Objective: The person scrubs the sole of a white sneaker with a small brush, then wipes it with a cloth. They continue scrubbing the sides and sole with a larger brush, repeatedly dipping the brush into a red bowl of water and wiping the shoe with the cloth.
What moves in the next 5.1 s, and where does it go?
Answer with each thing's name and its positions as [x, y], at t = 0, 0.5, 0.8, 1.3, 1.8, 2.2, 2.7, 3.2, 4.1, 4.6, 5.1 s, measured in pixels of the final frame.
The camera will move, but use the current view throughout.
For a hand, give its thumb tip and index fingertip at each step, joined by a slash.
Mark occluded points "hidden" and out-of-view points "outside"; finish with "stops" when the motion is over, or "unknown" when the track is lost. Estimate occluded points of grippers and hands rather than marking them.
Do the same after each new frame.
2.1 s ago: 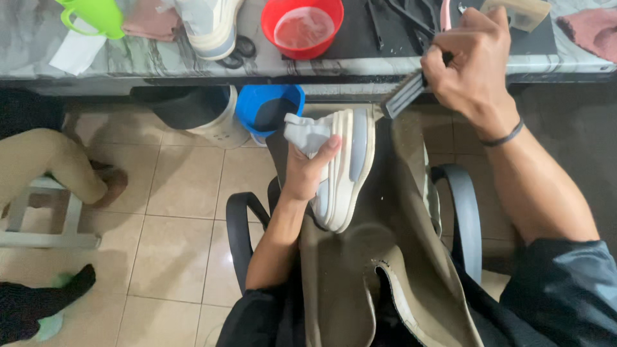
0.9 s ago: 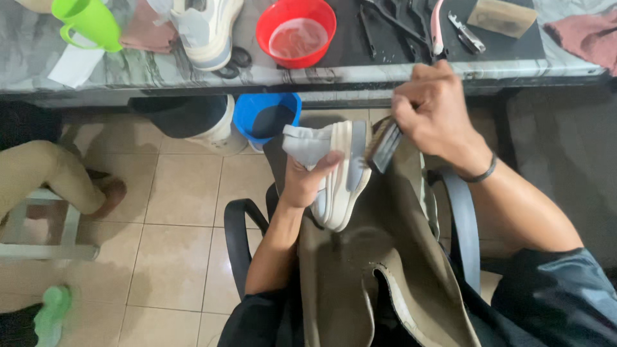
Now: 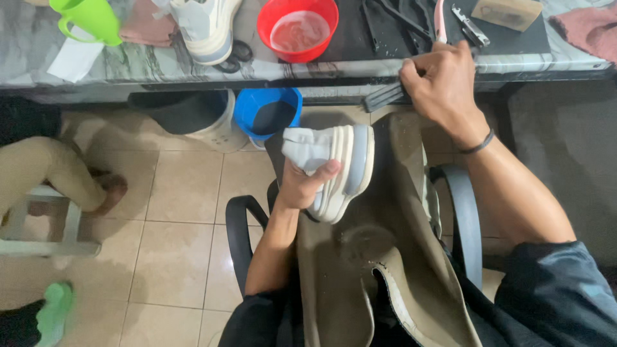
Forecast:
white and grey sneaker: [335, 170] [332, 165] [332, 167] [337, 166] [339, 166] [340, 161] [336, 172] [336, 171] [339, 175] [343, 183] [339, 181]
black scrubbing brush with pale bristles: [403, 91] [392, 127] [394, 124] [414, 93] [401, 114] [404, 87] [394, 122] [384, 123] [388, 104] [380, 131] [374, 128]
left hand: [337, 174]/[330, 145] [338, 169]/[330, 138] [333, 162]/[333, 148] [341, 161]/[331, 170] [346, 162]/[329, 172] [346, 158]/[330, 170] [342, 142]/[335, 153] [342, 134]/[340, 136] [330, 120]/[333, 112] [329, 122]/[345, 124] [330, 120]/[336, 111]
right hand: [402, 77]/[423, 103] [391, 97]/[412, 123] [402, 97]/[425, 119] [414, 58]/[449, 73] [395, 79]/[419, 89] [407, 67]/[416, 78] [394, 85]/[414, 91] [387, 80]/[400, 89] [389, 75]/[415, 86] [377, 98]/[402, 103] [373, 87]/[394, 93]

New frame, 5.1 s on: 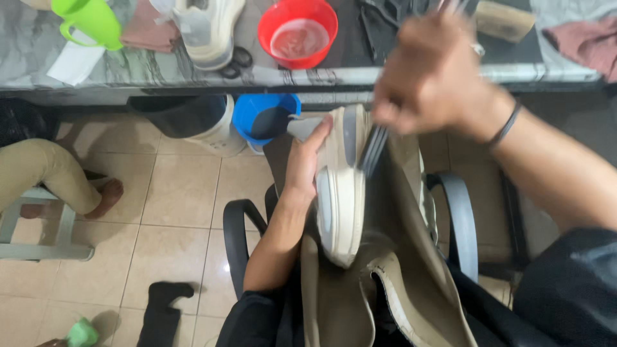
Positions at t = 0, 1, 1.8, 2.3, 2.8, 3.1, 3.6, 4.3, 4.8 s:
white and grey sneaker: [338, 183] [337, 180] [333, 173] [327, 172] [329, 164] [338, 159] [352, 156] [344, 145] [351, 158]
black scrubbing brush with pale bristles: [380, 131] [370, 159] [421, 1] [373, 16] stops
crumpled pink cloth: [586, 44] [586, 44] [586, 44] [586, 44] outside outside [449, 127] [386, 151] [404, 77]
left hand: [330, 122]/[337, 113] [324, 115]/[338, 119] [311, 115]/[324, 115] [303, 122]/[310, 115] [308, 119]/[307, 106] [319, 110]/[323, 105] [346, 116]/[335, 109] [344, 125]/[330, 113] [351, 154]/[345, 157]
right hand: [375, 90]/[395, 96] [363, 123]/[388, 123] [443, 22]/[433, 2] [374, 38]/[369, 22] unknown

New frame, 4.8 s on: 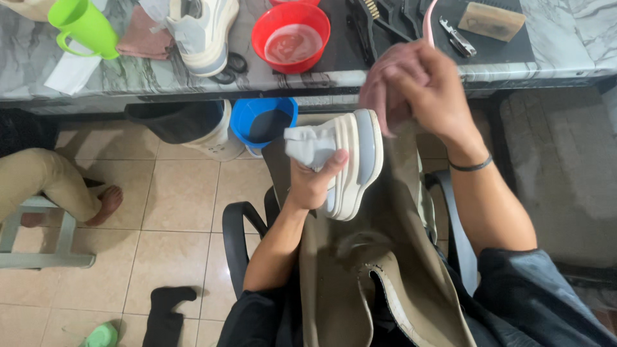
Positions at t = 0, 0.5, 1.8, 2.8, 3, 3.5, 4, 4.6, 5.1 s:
white and grey sneaker: [344, 161] [347, 169] [329, 170] [324, 145] [320, 141] [322, 141] [309, 147] [288, 148] [286, 156]
black scrubbing brush with pale bristles: [366, 25] [366, 25] [366, 25] [366, 25] [366, 25] [366, 25] outside outside [323, 20]
crumpled pink cloth: [390, 82] [398, 143] [554, 24] [553, 31] stops
left hand: [344, 158]/[339, 160] [352, 167]/[336, 176] [299, 163]/[311, 140] [271, 120]/[294, 99] [272, 119]/[297, 102] [280, 124]/[303, 105] [270, 129]/[272, 107] [267, 141]/[261, 117] [260, 146]/[252, 123]
right hand: [390, 77]/[391, 71] [379, 125]/[382, 120] [515, 30]/[544, 1] [379, 53]/[374, 47] [367, 58]/[369, 50] [370, 61]/[379, 58] [371, 25]/[385, 30] outside [337, 25]/[350, 9]

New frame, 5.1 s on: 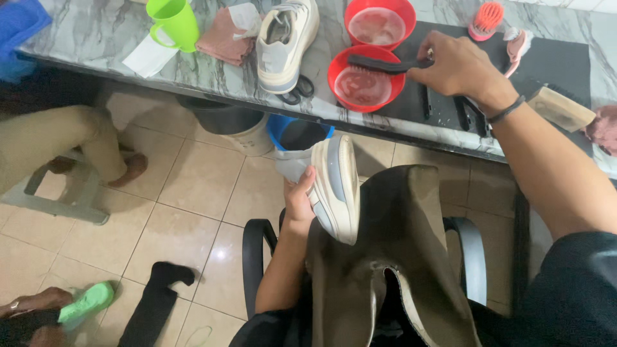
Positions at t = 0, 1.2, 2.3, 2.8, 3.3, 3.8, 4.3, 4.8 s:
white and grey sneaker: [331, 186] [371, 233] [371, 226] [367, 232] [362, 224] [362, 228] [372, 232] [363, 222]
black scrubbing brush with pale bristles: [397, 67] [448, 129] [420, 197] [413, 188] [417, 163] [423, 167] [405, 208] [425, 154]
left hand: [311, 173]/[306, 147] [333, 172]/[373, 170] [370, 210]/[360, 179] [356, 207]/[348, 176] [343, 198]/[338, 168] [354, 199]/[346, 171] [354, 199]/[361, 183] [343, 192]/[358, 181]
right hand: [410, 76]/[425, 62] [467, 128]/[463, 129] [435, 172]/[438, 196] [428, 172]/[428, 194] [434, 160]/[434, 179] [438, 159]/[438, 179] [435, 178]/[435, 195] [448, 153]/[451, 171]

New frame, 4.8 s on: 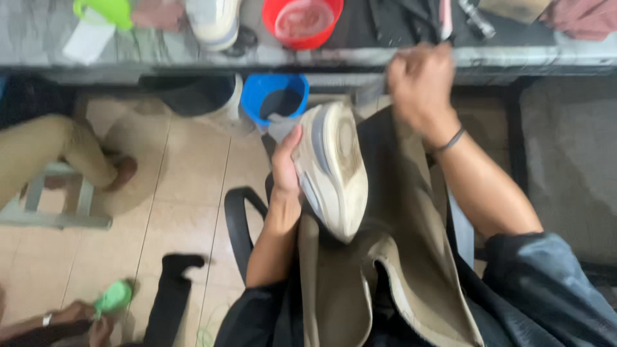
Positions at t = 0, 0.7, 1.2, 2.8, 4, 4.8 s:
white and grey sneaker: [330, 169] [337, 176] [338, 175] [345, 159] [252, 123] [354, 174]
black scrubbing brush with pale bristles: [381, 87] [366, 116] [362, 115] hidden [341, 1] [362, 119]
left hand: [302, 141]/[318, 128] [311, 133]/[324, 124] [314, 126]/[340, 122] [346, 148]/[345, 145] [236, 138]/[213, 127] [328, 113]/[349, 113]
right hand: [401, 79]/[408, 97] [372, 77]/[390, 80] [368, 77]/[383, 83] unknown

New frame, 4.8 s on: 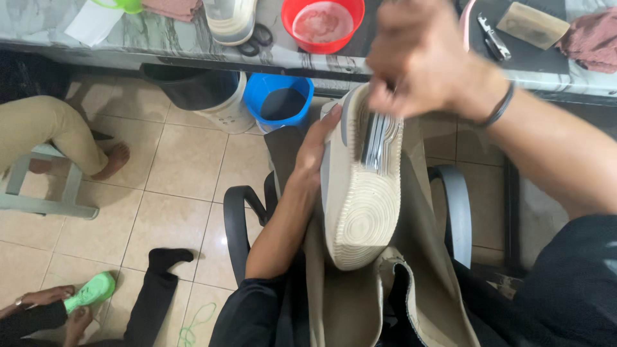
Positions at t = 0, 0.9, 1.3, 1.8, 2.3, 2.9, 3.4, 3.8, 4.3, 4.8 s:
white and grey sneaker: [361, 179] [359, 180] [354, 173] [355, 167] [352, 163] [357, 177] [351, 183] [354, 177] stops
black scrubbing brush with pale bristles: [377, 125] [380, 96] [386, 126] [402, 102] [384, 115] [396, 73] [364, 140] [377, 90] [366, 145] [394, 75]
left hand: [340, 115]/[361, 117] [345, 119]/[360, 121] [337, 119]/[346, 117] [330, 115]/[336, 111] [320, 116]/[329, 110] [331, 111]/[362, 115] [329, 110]/[349, 114] [331, 114]/[353, 119] [328, 110]/[349, 112] [327, 112]/[352, 117]
right hand: [382, 76]/[407, 77] [387, 58]/[408, 60] [394, 86]/[417, 94] [421, 76]/[434, 95] [404, 86]/[414, 105] [402, 53]/[412, 58] [359, 94]/[379, 97] [378, 64]/[391, 69] [372, 97]/[389, 105] [402, 54]/[408, 62]

